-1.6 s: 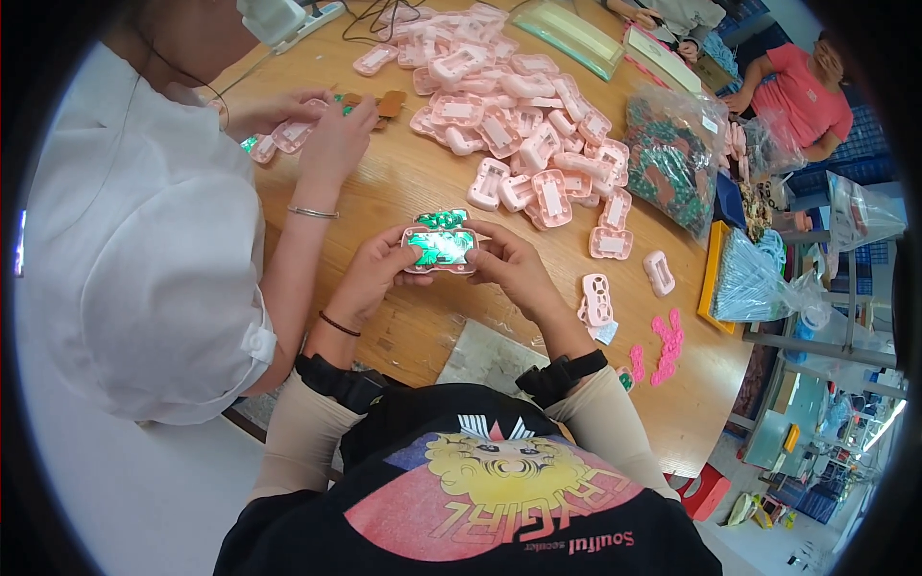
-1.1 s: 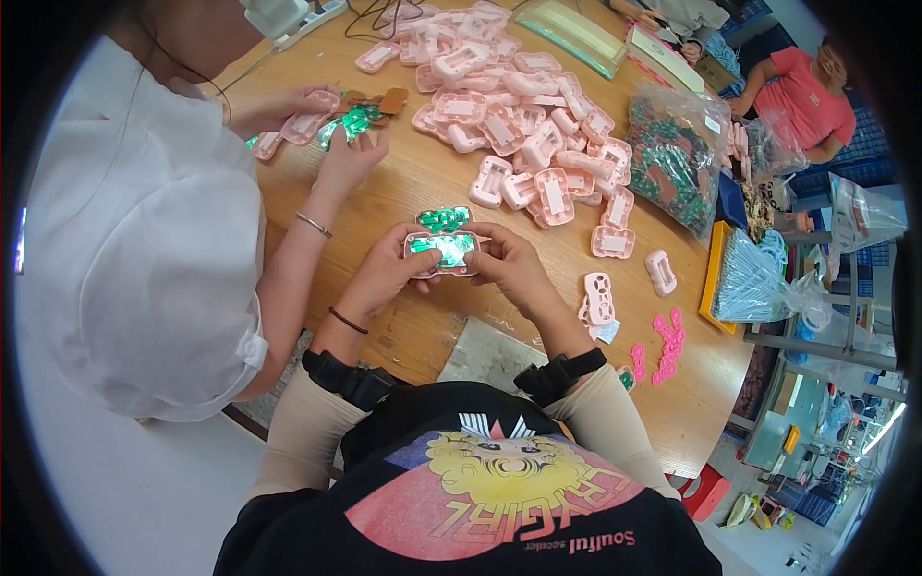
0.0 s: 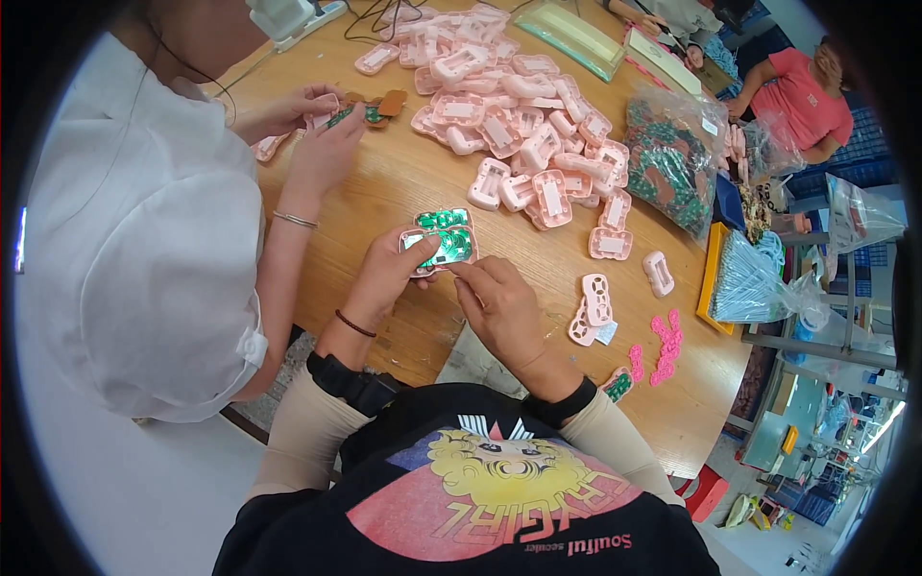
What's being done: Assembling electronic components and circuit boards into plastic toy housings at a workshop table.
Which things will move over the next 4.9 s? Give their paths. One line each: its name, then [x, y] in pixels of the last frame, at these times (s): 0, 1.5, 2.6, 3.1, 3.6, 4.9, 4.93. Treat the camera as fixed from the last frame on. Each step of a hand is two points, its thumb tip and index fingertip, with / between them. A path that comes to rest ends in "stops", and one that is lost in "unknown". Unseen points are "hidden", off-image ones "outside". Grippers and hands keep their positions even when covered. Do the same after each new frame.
pink housing with green circuit board: [438, 251] [486, 226] [508, 247] [499, 259] [494, 268] [533, 309] [533, 309]
left hand: [437, 236]/[440, 242] [471, 205]/[484, 221] [486, 227]/[491, 240] [490, 239]/[489, 249] [485, 245]/[487, 253] [521, 285]/[521, 294] [522, 284]/[522, 294]
right hand: [464, 287]/[456, 267] [546, 278]/[543, 254] [545, 299]/[552, 273] [525, 298]/[527, 277] [519, 300]/[523, 282] [556, 341]/[559, 327] [557, 341]/[559, 326]

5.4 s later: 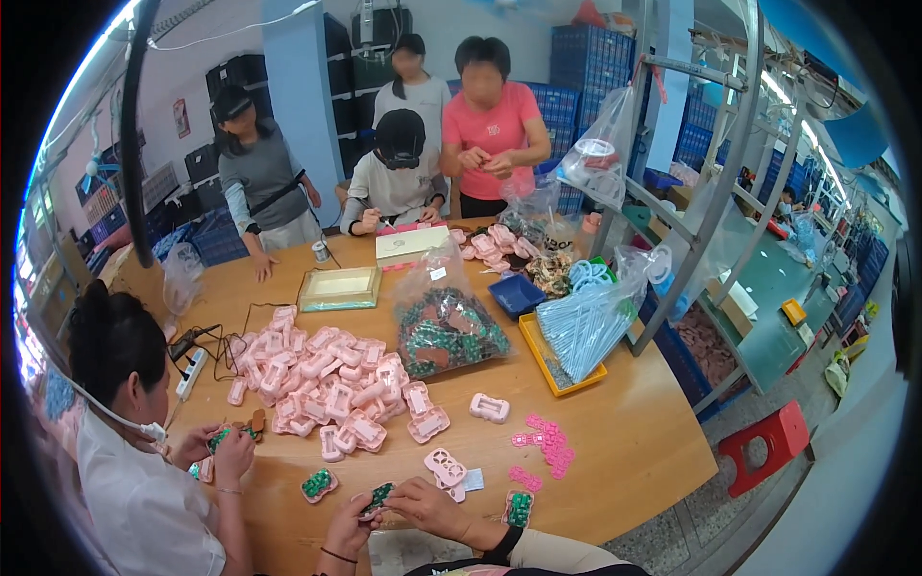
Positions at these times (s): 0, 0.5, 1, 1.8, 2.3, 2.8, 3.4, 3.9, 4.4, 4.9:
pink housing with green circuit board: [375, 503] [381, 499] [379, 504] [381, 506] [381, 506] [380, 504] [385, 506] [393, 513] [406, 517] [398, 522]
left hand: [365, 493]/[373, 497] [369, 491]/[378, 496] [368, 495]/[378, 502] [370, 496]/[380, 501] [370, 496]/[381, 501] [369, 496]/[379, 501] [385, 505]/[388, 510] [391, 513]/[388, 505] [388, 522]/[392, 515] [379, 528]/[389, 527]
right hand: [395, 512]/[387, 502] [400, 507]/[391, 499] [401, 516]/[392, 505] [401, 516]/[393, 506] [401, 516]/[392, 506] [404, 515]/[392, 505] [415, 521]/[404, 513] [404, 508]/[397, 493] [413, 512]/[408, 502] [404, 518]/[401, 510]

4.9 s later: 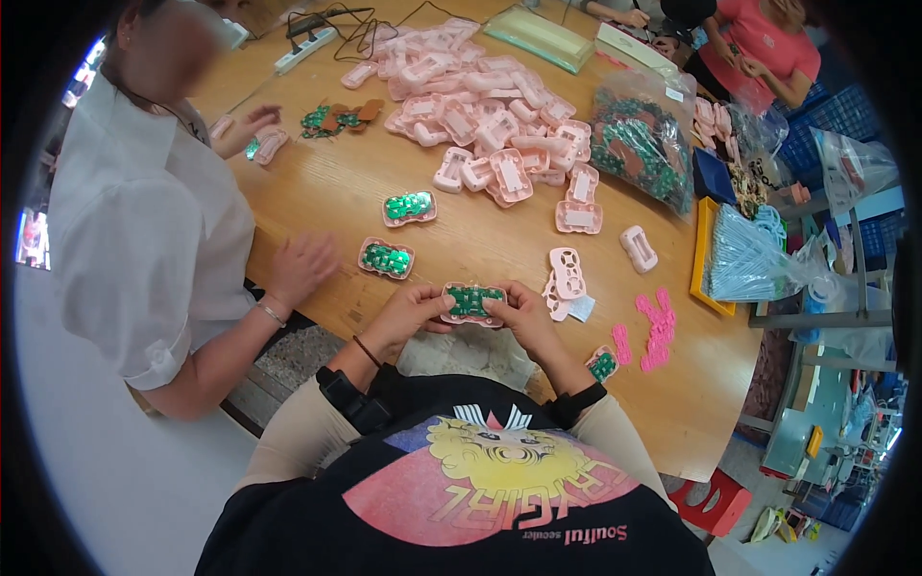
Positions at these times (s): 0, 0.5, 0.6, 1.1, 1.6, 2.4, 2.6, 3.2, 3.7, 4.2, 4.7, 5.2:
pink housing with green circuit board: [474, 302] [470, 300] [466, 298] [429, 297] [404, 224] [412, 211] [415, 213] [424, 208] [450, 260] [457, 257] [458, 256] [471, 255]
left hand: [450, 297]/[457, 301] [449, 296]/[455, 302] [451, 301]/[454, 300] [419, 299]/[425, 300] [391, 222]/[397, 228] [403, 210]/[408, 212] [408, 217]/[413, 216] [425, 214]/[419, 204] [451, 270]/[439, 248] [448, 269]/[451, 251] [438, 264]/[437, 248] [449, 262]/[445, 242]
right hand: [486, 302]/[485, 290] [484, 299]/[483, 289] [478, 297]/[479, 287] [453, 297]/[453, 286] [432, 221]/[437, 218] [438, 208]/[443, 204] [440, 213]/[444, 208] [449, 210]/[452, 202] [475, 261]/[477, 248] [479, 261]/[487, 249] [506, 272]/[511, 268] [618, 350]/[629, 344]

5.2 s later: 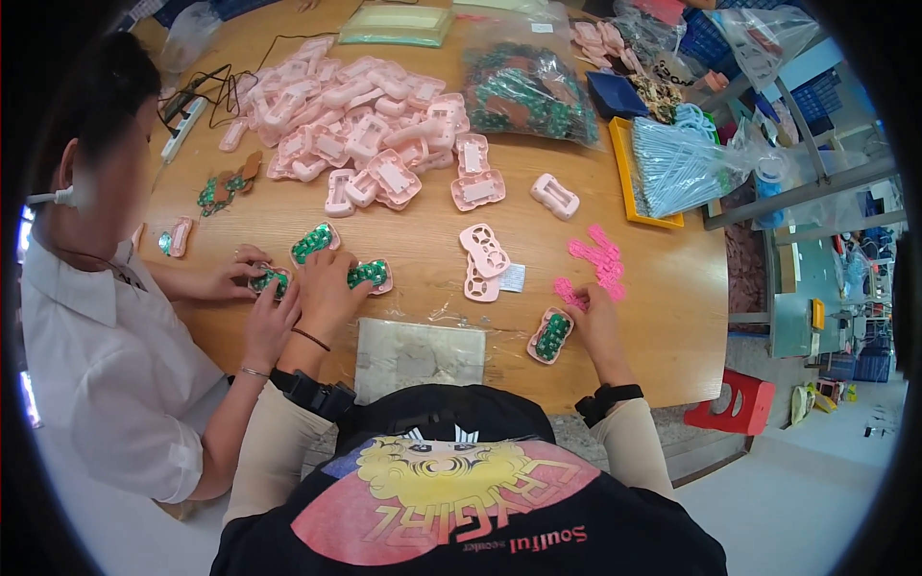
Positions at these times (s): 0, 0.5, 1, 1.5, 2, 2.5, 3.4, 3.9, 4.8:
bright pink button pad: [571, 295] [429, 300] [369, 288] [353, 295] [372, 310] [384, 324] [403, 345] [430, 329] [408, 320]
pale pink front cover with button holes: [484, 249] [484, 249] [450, 248] [400, 298] [390, 299] [400, 313] [418, 336] [411, 356] [403, 312]
left hand: [364, 285]/[353, 267] [422, 287]/[431, 279] [354, 281]/[364, 267] [345, 304]/[345, 286] [356, 323]/[364, 306] [398, 310]/[395, 295] [404, 274]/[416, 268] [412, 324]/[413, 297] [404, 310]/[413, 307]
right hand: [569, 304]/[579, 294] [446, 283]/[447, 281] [457, 247]/[458, 236] [420, 260]/[401, 285] [408, 263]/[391, 287] [409, 282]/[399, 295] [424, 304]/[422, 321] [435, 316]/[428, 299] [431, 294]/[430, 289]

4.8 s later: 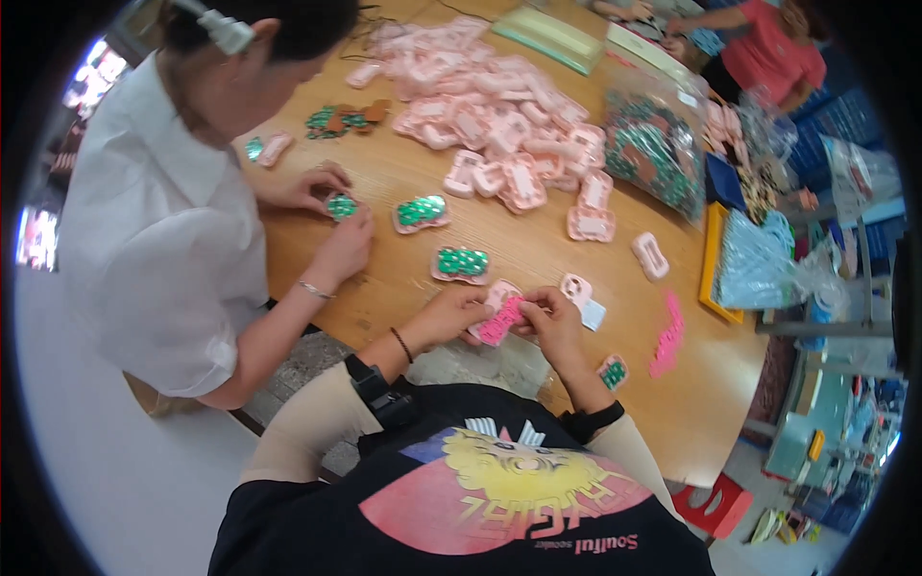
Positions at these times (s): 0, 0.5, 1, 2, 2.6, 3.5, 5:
bright pink button pad: [500, 320] [423, 235] [444, 254] [458, 262] [465, 306] [419, 304] [456, 292]
pale pink front cover with button holes: [493, 310] [419, 249] [433, 251] [448, 258] [459, 298] [414, 300] [451, 287]
pale pink front cover with button holes: [575, 292] [575, 292] [575, 292] [575, 292] [575, 292] [568, 300] [370, 275]
left hand: [493, 308]/[499, 309] [407, 245]/[420, 245] [425, 247]/[438, 245] [451, 267]/[452, 247] [463, 306]/[468, 282] [417, 309]/[420, 289] [415, 316]/[406, 262]
right hand: [523, 303]/[522, 299] [438, 207]/[437, 207] [452, 227]/[450, 225] [457, 244]/[460, 238] [479, 282]/[482, 273] [561, 322]/[576, 275] [474, 273]/[468, 278]

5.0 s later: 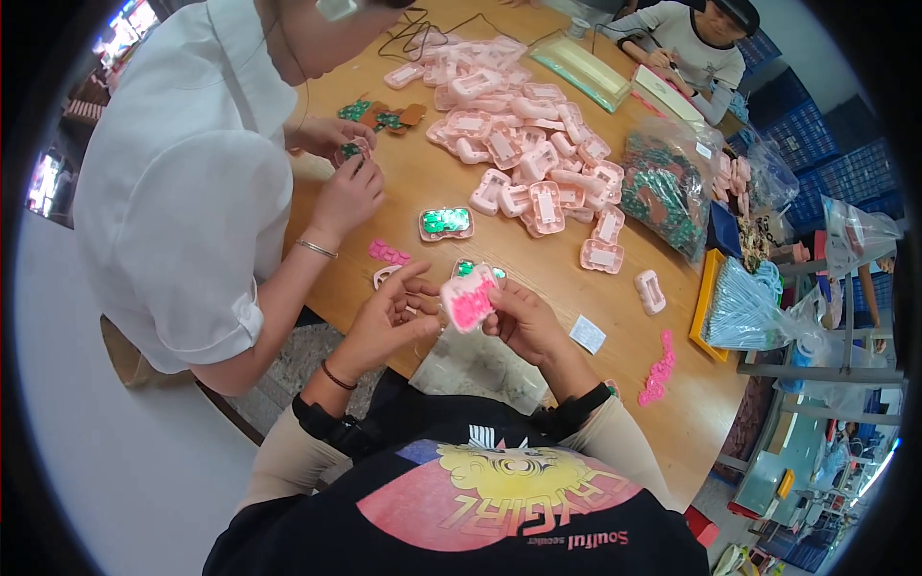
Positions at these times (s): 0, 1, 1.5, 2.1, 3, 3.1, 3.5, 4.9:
left hand: [435, 323]/[429, 269] [473, 308]/[475, 292] [451, 294]/[464, 301] [450, 283]/[446, 282] [435, 283]/[431, 282] stops
right hand: [494, 288]/[486, 292] [511, 300]/[491, 299] [503, 309]/[496, 320] [497, 301]/[501, 295] [491, 309]/[493, 304] [492, 306]/[495, 303] [497, 300]/[503, 298] [498, 301]/[504, 293]

